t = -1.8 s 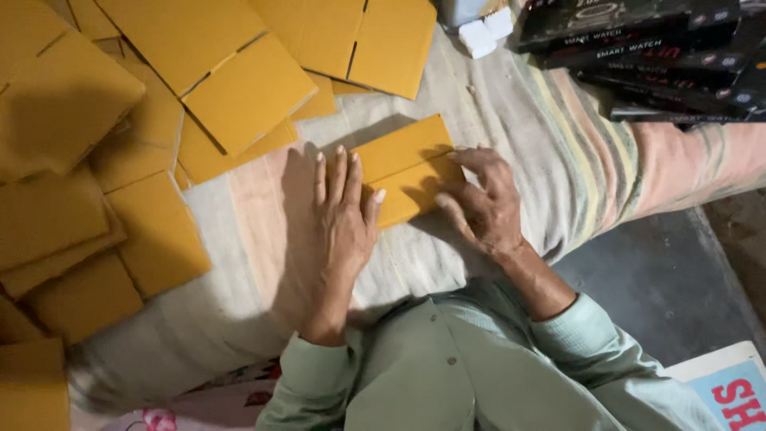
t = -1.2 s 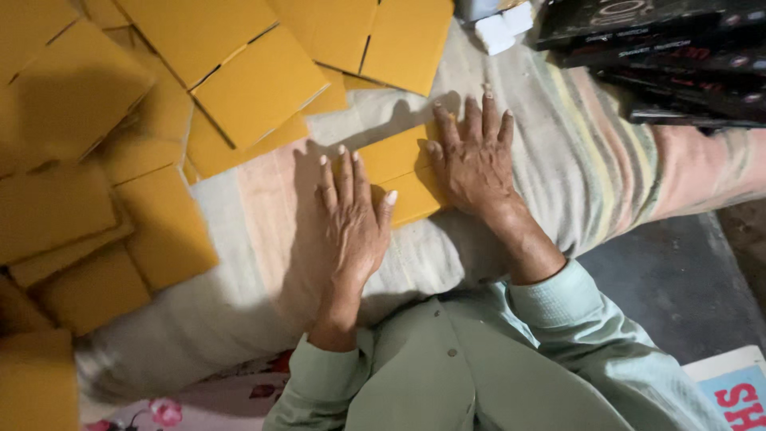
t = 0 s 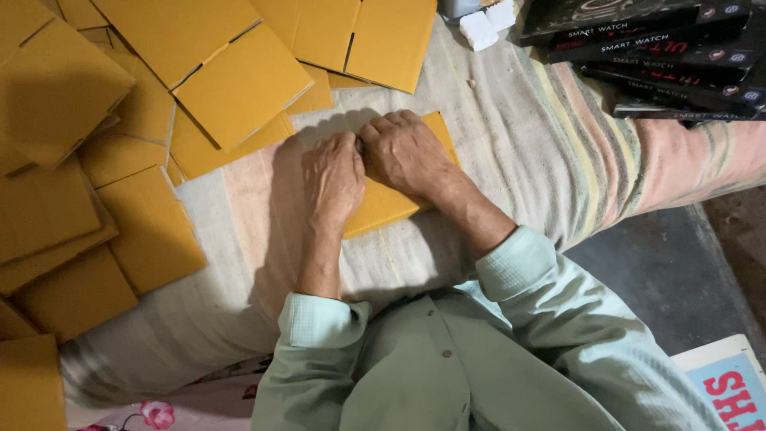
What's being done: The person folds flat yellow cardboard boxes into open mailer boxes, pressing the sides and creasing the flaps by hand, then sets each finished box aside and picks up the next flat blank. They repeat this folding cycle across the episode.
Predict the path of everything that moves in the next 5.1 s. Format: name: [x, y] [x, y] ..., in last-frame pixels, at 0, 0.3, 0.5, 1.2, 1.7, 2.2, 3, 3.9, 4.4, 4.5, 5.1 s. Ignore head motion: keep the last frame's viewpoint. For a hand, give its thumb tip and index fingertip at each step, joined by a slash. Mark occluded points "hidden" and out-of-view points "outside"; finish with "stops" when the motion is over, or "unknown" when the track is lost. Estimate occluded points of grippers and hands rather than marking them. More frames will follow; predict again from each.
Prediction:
left hand: [363, 140]/[356, 138] [353, 128]/[345, 142] [358, 149]/[334, 129] [391, 217]/[372, 168] [385, 233]/[354, 169] [388, 227]/[368, 166] [341, 185]/[313, 152] [367, 167]/[345, 133] [358, 155]/[355, 139] [361, 134]/[351, 118] [362, 136]/[352, 143]
right hand: [347, 145]/[363, 136] [379, 117]/[400, 117] [370, 148]/[396, 102] [382, 215]/[377, 156] [404, 225]/[387, 145] [392, 212]/[379, 156] [418, 151]/[431, 100] [374, 162]/[381, 118] [356, 150]/[358, 134] [347, 144]/[361, 136] [357, 133]/[380, 131]

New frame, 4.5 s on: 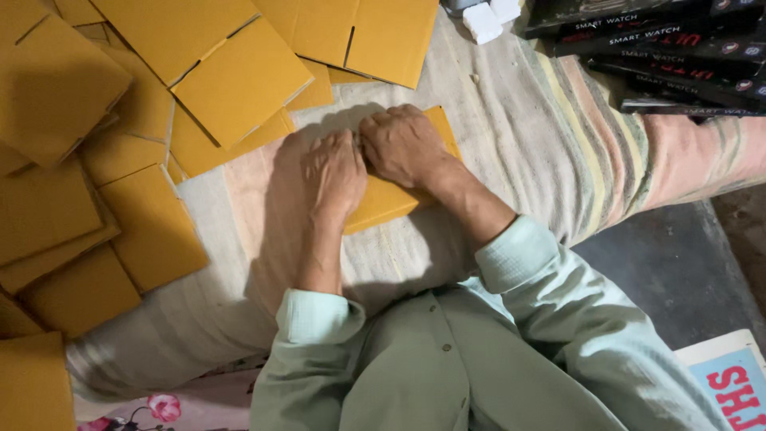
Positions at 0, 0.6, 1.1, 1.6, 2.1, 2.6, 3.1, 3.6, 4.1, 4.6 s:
left hand: [362, 130]/[352, 113] [364, 131]/[353, 139] [362, 161]/[344, 127] [379, 231]/[360, 160] [374, 227]/[338, 165] [377, 208]/[338, 162] [357, 165]/[339, 131] [364, 162]/[341, 142] [357, 159]/[342, 137] [354, 161]/[341, 137]
right hand: [349, 140]/[362, 132] [358, 129]/[382, 127] [384, 135]/[392, 97] [382, 233]/[374, 156] [414, 206]/[414, 130] [400, 194]/[412, 131] [417, 147]/[417, 100] [392, 156]/[415, 115] [402, 140]/[409, 107] [396, 156]/[416, 115]

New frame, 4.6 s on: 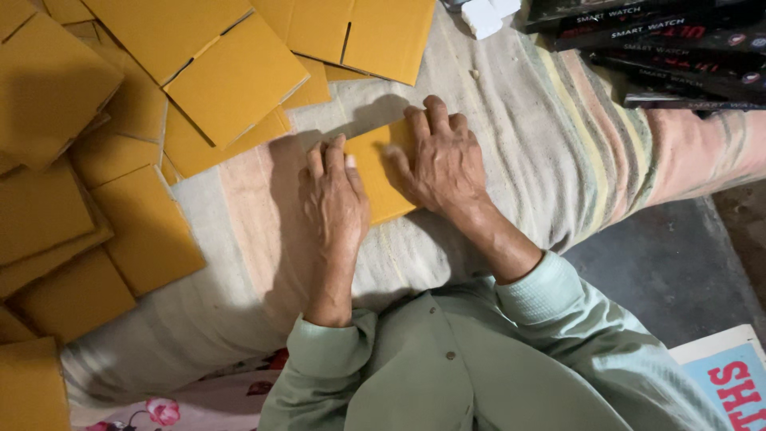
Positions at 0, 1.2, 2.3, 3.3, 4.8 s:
yellow cardboard box: [384, 169] [383, 171] [385, 171] [184, 317] hidden
yellow cardboard box: [340, 20] [340, 20] [340, 20] [340, 20] [467, 20]
left hand: [352, 160]/[339, 136] [347, 162]/[337, 139] [355, 161]/[335, 142] [356, 179]/[349, 162] [348, 174]/[340, 162]
right hand: [395, 155]/[415, 113] [408, 141]/[411, 107] [399, 146]/[416, 109] [264, 263]/[265, 221] [565, 23]/[563, 25]

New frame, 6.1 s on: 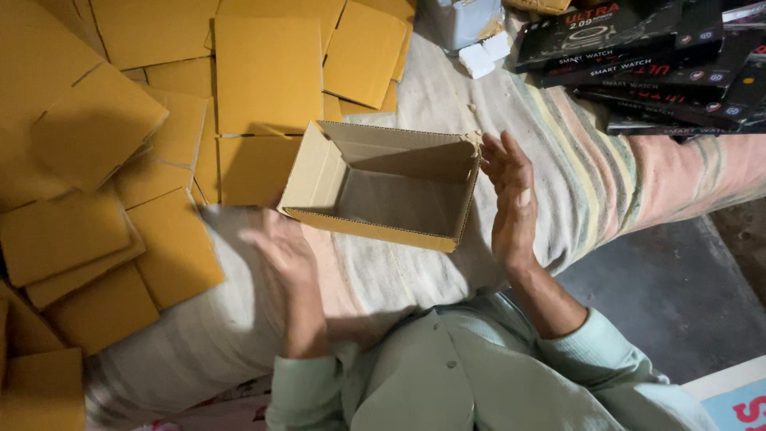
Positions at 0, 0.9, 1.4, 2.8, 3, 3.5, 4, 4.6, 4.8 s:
yellow cardboard box: [381, 186] [389, 191] [394, 196] [407, 185] [408, 185] [407, 183] [406, 182] [406, 189] [405, 189]
left hand: [227, 230]/[279, 170] [343, 184]/[318, 141] [306, 207]/[327, 155] [336, 196]/[335, 161] [334, 199]/[333, 163] [387, 177]/[369, 135] [416, 171]/[411, 129] [389, 159]/[370, 156] [397, 165]/[380, 152]
right hand: [523, 187]/[502, 133] [438, 152]/[431, 134] [499, 179]/[434, 147] [368, 191]/[390, 137] [354, 199]/[367, 144] [402, 179]/[413, 126] [422, 171]/[427, 123] [426, 187]/[426, 129] [423, 188]/[424, 130]

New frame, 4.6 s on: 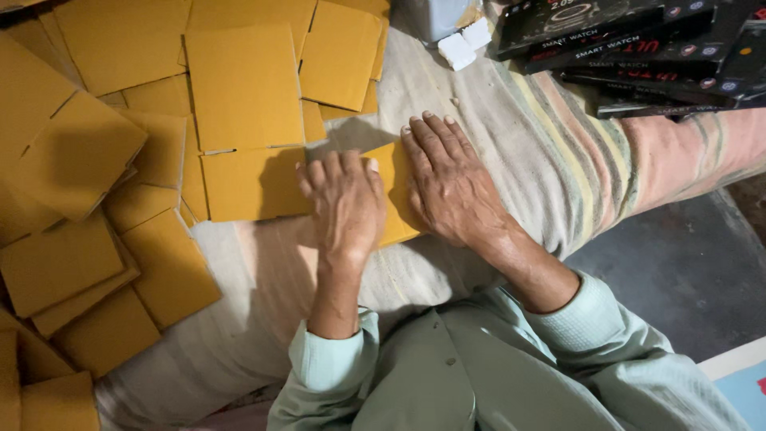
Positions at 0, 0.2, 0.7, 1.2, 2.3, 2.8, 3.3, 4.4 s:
left hand: [375, 161]/[357, 159] [383, 167]/[366, 154] [393, 167]/[377, 146] [346, 177]/[343, 165] [377, 215]/[347, 179] [382, 246]/[350, 183] [378, 219]/[355, 167] [380, 185]/[361, 146]
right hand: [415, 187]/[409, 127] [412, 188]/[408, 128] [405, 180]/[405, 128] [355, 178]/[362, 158] [375, 219]/[374, 156] [402, 220]/[381, 166] [397, 214]/[376, 166] [386, 179]/[389, 139]

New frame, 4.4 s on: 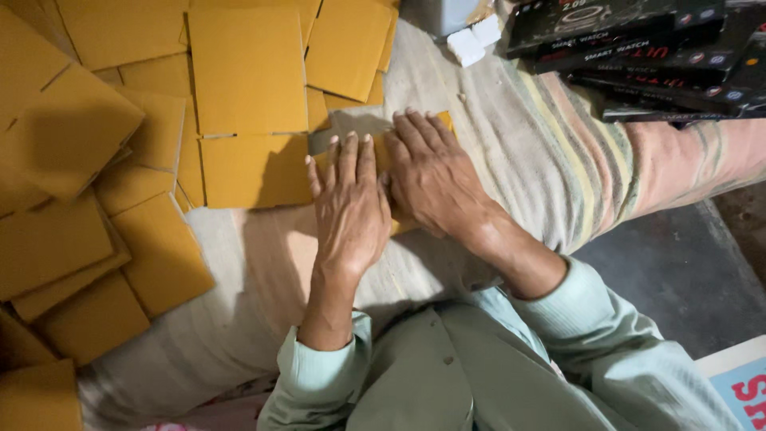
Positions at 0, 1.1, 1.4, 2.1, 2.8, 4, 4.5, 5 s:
left hand: [382, 179]/[364, 138] [376, 160]/[365, 159] [370, 153]/[355, 160] [373, 158]/[364, 155] [363, 160]/[358, 156] [363, 148]/[350, 159] [386, 169]/[366, 134] [390, 240]/[371, 166]
right hand: [389, 173]/[393, 133] [375, 163]/[387, 146] [386, 149]/[404, 139] [377, 158]/[393, 146] [406, 142]/[410, 131] [394, 140]/[417, 136] [402, 241]/[387, 140] [397, 215]/[382, 143]

